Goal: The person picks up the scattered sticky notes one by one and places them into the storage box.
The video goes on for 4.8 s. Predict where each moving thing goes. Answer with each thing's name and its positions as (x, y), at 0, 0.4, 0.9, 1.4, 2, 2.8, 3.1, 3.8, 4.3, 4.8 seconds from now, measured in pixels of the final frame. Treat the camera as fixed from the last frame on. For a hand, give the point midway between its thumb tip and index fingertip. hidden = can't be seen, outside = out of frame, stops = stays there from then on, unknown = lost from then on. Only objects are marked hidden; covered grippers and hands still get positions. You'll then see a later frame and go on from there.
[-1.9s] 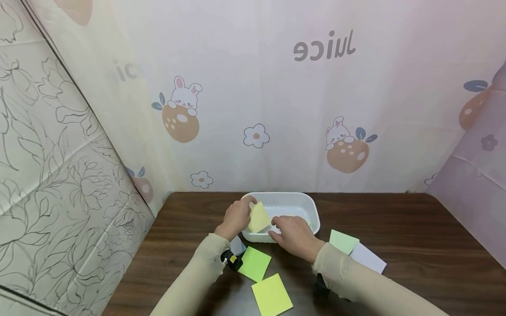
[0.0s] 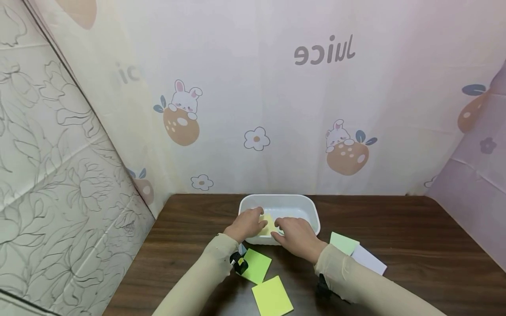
left hand: (273, 219) (275, 218) (275, 218) (276, 216) (276, 218) (278, 222) (279, 223) (286, 228) (293, 233) (298, 236)
right hand: (282, 233) (282, 232) (283, 231) (285, 230) (287, 230) (292, 230) (297, 229) (312, 227) (328, 224) (343, 228)

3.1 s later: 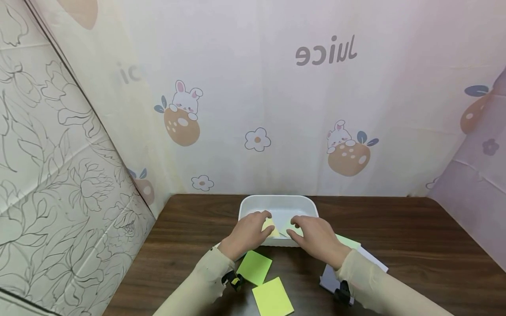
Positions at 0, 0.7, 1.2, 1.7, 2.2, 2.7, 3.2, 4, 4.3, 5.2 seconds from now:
left hand: (280, 225) (287, 230) (294, 234) (299, 238) (307, 244) (316, 253) (316, 258) (315, 259) (316, 260) (319, 254)
right hand: (298, 231) (313, 229) (329, 226) (344, 230) (352, 239) (353, 246) (355, 247) (358, 244) (358, 241) (356, 234)

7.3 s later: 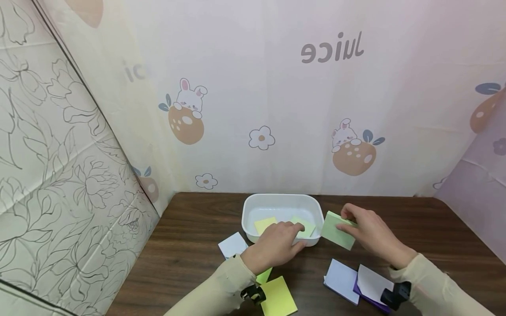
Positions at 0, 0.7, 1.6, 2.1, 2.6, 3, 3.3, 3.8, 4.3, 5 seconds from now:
pale green sticky note pad: (339, 230) (334, 230) (322, 226) (315, 222) (309, 219) (305, 219) (303, 219) (297, 219) stops
left hand: (313, 237) (305, 234) (299, 230) (294, 229) (291, 227) (287, 224) (285, 223) (282, 221) stops
right hand: (349, 225) (344, 226) (333, 220) (327, 218) (321, 214) (316, 213) (313, 212) (306, 211) (304, 214) (303, 216)

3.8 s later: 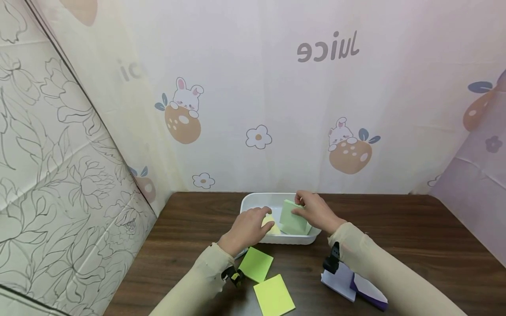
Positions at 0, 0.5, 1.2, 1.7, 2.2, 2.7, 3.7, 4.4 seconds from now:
right hand: (303, 210) (301, 213) (300, 214) (300, 213) (298, 214) (298, 214) (296, 213) (290, 218)

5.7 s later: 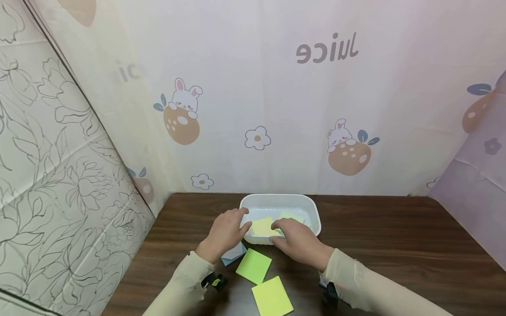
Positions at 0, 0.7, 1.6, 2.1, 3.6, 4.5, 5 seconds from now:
light blue sticky note pad: (233, 253) (233, 253) (233, 253) (233, 250) (230, 246) (223, 240) (221, 234)
left hand: (257, 220) (244, 222) (237, 242) (236, 247) (230, 238) (222, 230) (219, 224)
right hand: (279, 235) (270, 245) (261, 266) (259, 269) (260, 264) (258, 258) (259, 254)

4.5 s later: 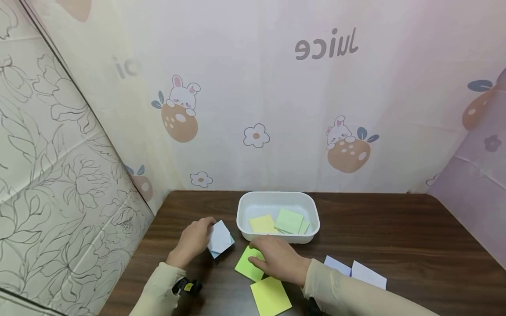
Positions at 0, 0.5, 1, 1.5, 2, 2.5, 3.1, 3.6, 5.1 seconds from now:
light blue sticky note pad: (220, 239) (218, 233) (223, 227) (229, 222) (237, 220) (242, 218) (247, 216) (254, 213) (272, 214)
left hand: (221, 228) (218, 222) (223, 217) (229, 211) (237, 208) (242, 206) (248, 205) (254, 203) (273, 206)
right hand: (257, 255) (257, 252) (258, 248) (263, 237) (267, 235) (273, 232) (280, 229) (285, 226) (294, 222)

